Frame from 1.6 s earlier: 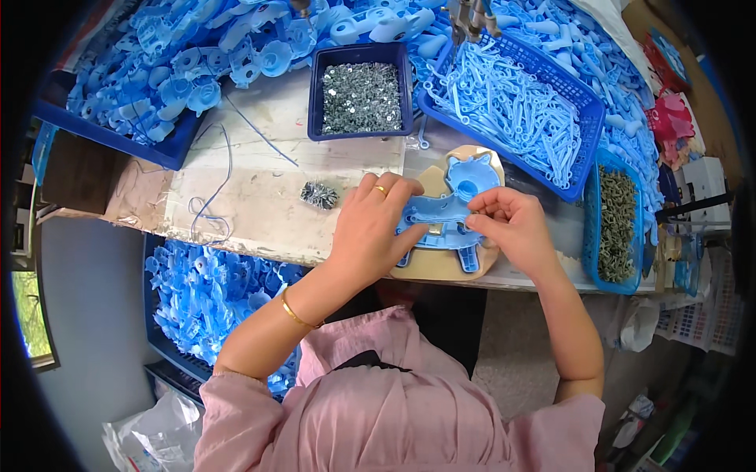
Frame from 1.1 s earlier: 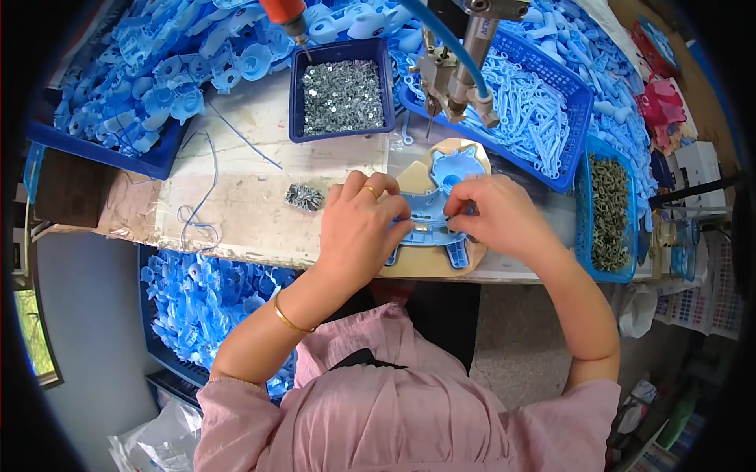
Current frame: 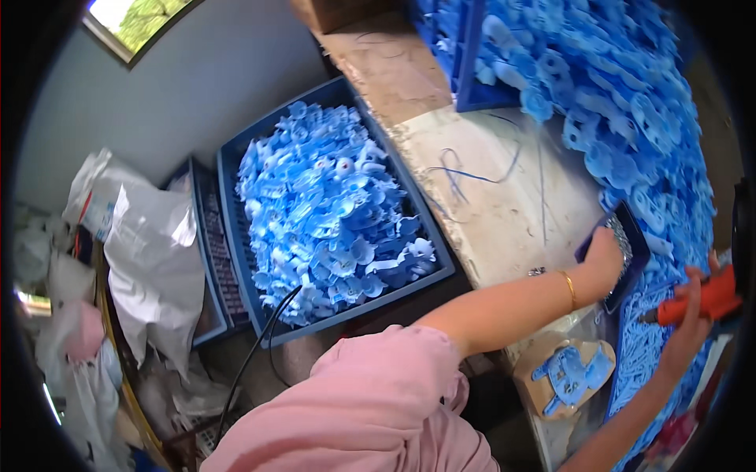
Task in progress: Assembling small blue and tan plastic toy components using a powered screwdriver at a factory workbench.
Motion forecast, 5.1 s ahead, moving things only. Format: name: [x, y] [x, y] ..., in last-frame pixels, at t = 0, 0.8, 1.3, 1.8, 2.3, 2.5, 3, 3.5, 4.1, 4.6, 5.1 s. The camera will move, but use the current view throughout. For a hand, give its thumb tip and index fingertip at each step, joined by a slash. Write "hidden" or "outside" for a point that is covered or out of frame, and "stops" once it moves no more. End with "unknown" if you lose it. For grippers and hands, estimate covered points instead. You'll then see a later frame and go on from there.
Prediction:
blue animal-shaped toy body shell: [572, 373] [572, 373] [572, 373] [572, 373] [572, 373] [595, 378] [584, 377] [581, 377] [582, 375] [576, 365] [594, 375]
orange electric screwdriver: [704, 301] [698, 318] [689, 359] [680, 373] [678, 375] [675, 391] [653, 350] [651, 348] [653, 346] [656, 51] [656, 51]
black pneumatic screwdriver with metal nozzle: [702, 332] [702, 332] [702, 332] [702, 332] [702, 332] [702, 332] hidden hidden hidden hidden [683, 404]
left hand: [603, 271]/[605, 262] [611, 304]/[611, 297] [593, 373]/[590, 358] [586, 381]/[584, 367] [581, 385]/[577, 371] [571, 392]/[576, 378] [551, 371]/[589, 326] [554, 368]/[582, 332] [559, 370]/[582, 336] [537, 422]/[560, 414] [547, 390]/[566, 380]
right hand: [698, 284]/[710, 261] [683, 305]/[694, 287] [677, 340]/[684, 325] [670, 358]/[678, 339] [665, 364]/[673, 347] [656, 380]/[665, 359] [630, 341]/[635, 325] [628, 341]/[631, 329] [637, 335]/[635, 324] unknown

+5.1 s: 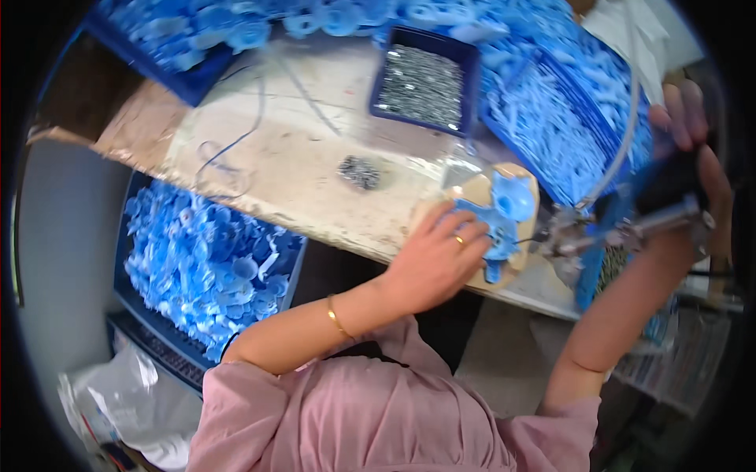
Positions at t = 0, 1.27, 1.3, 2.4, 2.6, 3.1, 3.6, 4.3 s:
blue animal-shaped toy body shell: [499, 221] [270, 265] [234, 260] hidden hidden hidden hidden hidden
black pneumatic screwdriver with metal nozzle: [667, 189] [640, 11] stops
blue plastic toy leg: hidden hidden hidden [648, 269] [637, 251] [546, 207] [542, 213] [514, 220]
blue plastic toy leg: hidden hidden hidden hidden hidden hidden [612, 94] [536, 231]
left hand: [476, 263]/[487, 240] [242, 308]/[237, 284] [207, 303]/[201, 278] [511, 296]/[542, 296] [494, 287]/[527, 270] [420, 248]/[440, 220] [419, 256]/[441, 230] [422, 272]/[442, 246]
right hand: [714, 141]/[695, 103] [647, 102]/[640, 92] [633, 111]/[632, 101] [591, 257]/[566, 233] [632, 114]/[636, 109] [638, 151]/[638, 142] [609, 97]/[623, 87] [544, 256]/[539, 218]

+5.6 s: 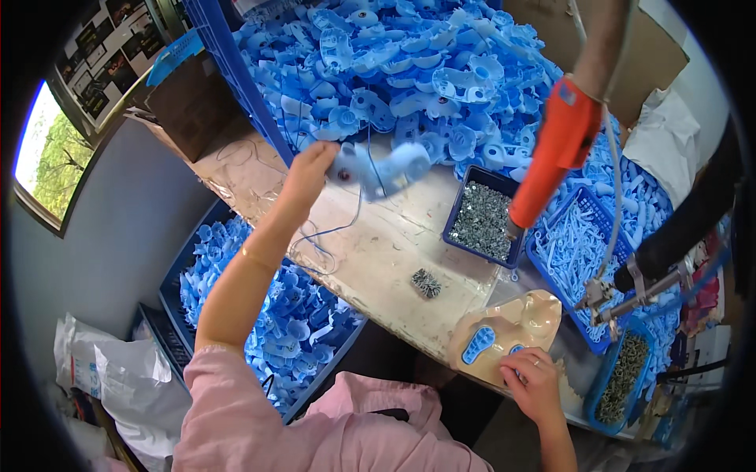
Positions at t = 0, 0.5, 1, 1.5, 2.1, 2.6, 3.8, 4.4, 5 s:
blue animal-shaped toy body shell: [376, 169] [494, 347] [514, 333] [515, 332] [514, 333] [517, 335] [528, 331] stops
blue plastic toy leg: [478, 343] [478, 343] [493, 357] [497, 356] [498, 359] hidden hidden hidden hidden
blue plastic toy leg: [516, 352] hidden hidden hidden hidden [511, 376] stops
thin blue plastic link rod: hidden hidden hidden hidden hidden hidden [545, 351] [535, 361] [543, 369]
left hand: [331, 145]/[341, 154] [436, 302]/[451, 301] [467, 360]/[497, 318] [463, 358]/[499, 318] [460, 354]/[502, 322] [459, 355]/[501, 335] [527, 355]/[542, 344] [521, 366]/[528, 355] [536, 372]/[538, 365]
right hand: [507, 370]/[506, 364] [495, 388]/[522, 357] [499, 370]/[500, 345] [503, 367]/[497, 342] [497, 366]/[495, 343] [575, 295]/[575, 291] [588, 356]/[589, 348] [614, 376]/[616, 376] [602, 367]/[600, 358]

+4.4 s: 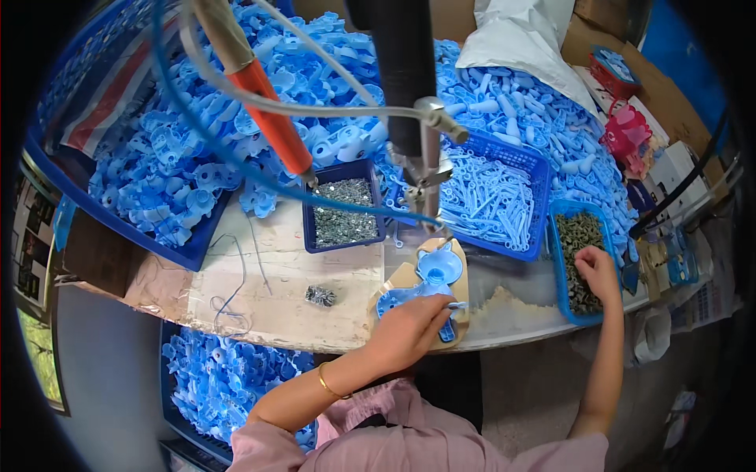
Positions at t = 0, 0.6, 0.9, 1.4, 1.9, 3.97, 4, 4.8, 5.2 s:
blue animal-shaped toy body shell: [425, 286] [425, 286] [425, 286] [425, 286] [420, 295] [382, 304] stops
orange electric screwdriver: [272, 118] [272, 118] [272, 118] [272, 118] [272, 118] [400, 133] [400, 134] [421, 177] [419, 183]
thin blue plastic link rod: [456, 306] [464, 310] [462, 308] [457, 328] [421, 305] [387, 310] [387, 310] hidden hidden
small brass-colored spring: hidden [529, 275] [471, 303] [469, 330] [446, 303] hidden hidden hidden hidden
left hand: [444, 317]/[448, 304] [457, 316]/[459, 308] [458, 312]/[453, 312] [453, 326]/[443, 321] [408, 324]/[402, 286] [357, 225]/[351, 223] [355, 225]/[351, 222] [404, 294]/[395, 288] [406, 304]/[399, 299]
right hand: [578, 263]/[580, 261] [540, 268]/[534, 261] [483, 305]/[476, 296] [476, 321]/[476, 316] [447, 306]/[452, 293] [356, 177]/[357, 148] [358, 177]/[357, 149] [362, 237]/[356, 205] [366, 248]/[359, 215]

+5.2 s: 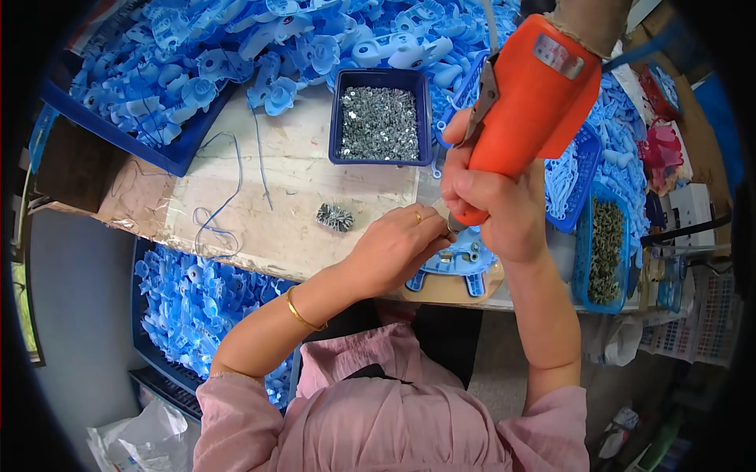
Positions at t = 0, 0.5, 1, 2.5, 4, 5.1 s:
blue animal-shaped toy body shell: [463, 254] [440, 253] [445, 256] [483, 233] hidden hidden
orange electric screwdriver: [526, 116] [482, 150] [488, 158] outside stops
black pneumatic screwdriver with metal nozzle: hidden hidden hidden [626, 151] [501, 25] [501, 25]
blue plastic toy leg: hidden hidden hidden hidden [512, 269] [423, 263]
left hand: [447, 247]/[440, 240] [433, 265]/[433, 212] [438, 252]/[430, 215] [455, 276]/[461, 266] [483, 277]/[520, 243] [413, 288]/[424, 270]
right hand: [459, 172]/[449, 127] [430, 188]/[430, 160] [430, 193]/[436, 176] [585, 167]/[594, 114] [534, 248]/[528, 248] [559, 215]/[553, 185]

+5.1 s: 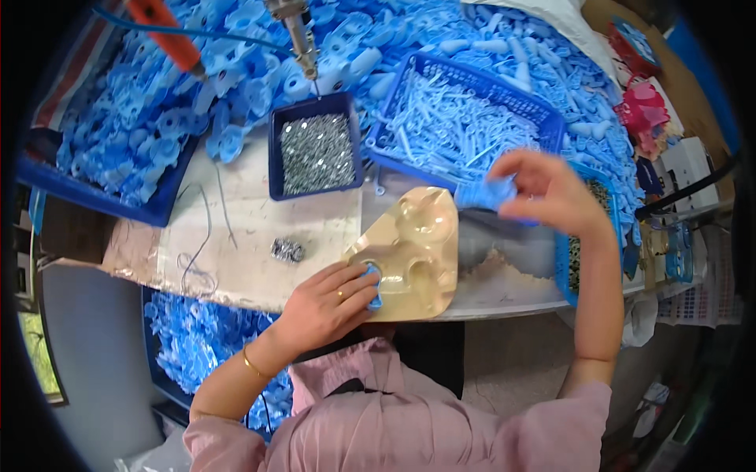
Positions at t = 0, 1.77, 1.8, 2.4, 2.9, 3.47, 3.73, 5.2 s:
blue animal-shaped toy body shell: hidden [421, 258] [420, 276] [411, 262] [406, 255] [413, 246] [416, 225] [409, 256]
blue plastic toy leg: [372, 284] [370, 271] [370, 271] [368, 279] [367, 283] [369, 280] [367, 271] [362, 300]
blue plastic toy leg: [484, 194] hidden hidden hidden hidden [422, 297] [426, 288] [427, 298]
left hand: [368, 310]/[372, 292] [368, 312]/[373, 299] [369, 311]/[372, 299] [365, 315]/[373, 299] [363, 317]/[371, 307] [366, 316]/[374, 306] [418, 314]/[422, 281] [369, 304]/[372, 260]
right hand: [507, 213]/[496, 181] [477, 245]/[481, 238] [464, 260]/[467, 252] [442, 228]/[432, 220] [424, 298]/[403, 282] [428, 293]/[412, 287] [431, 263]/[420, 258] [492, 158]/[487, 148]

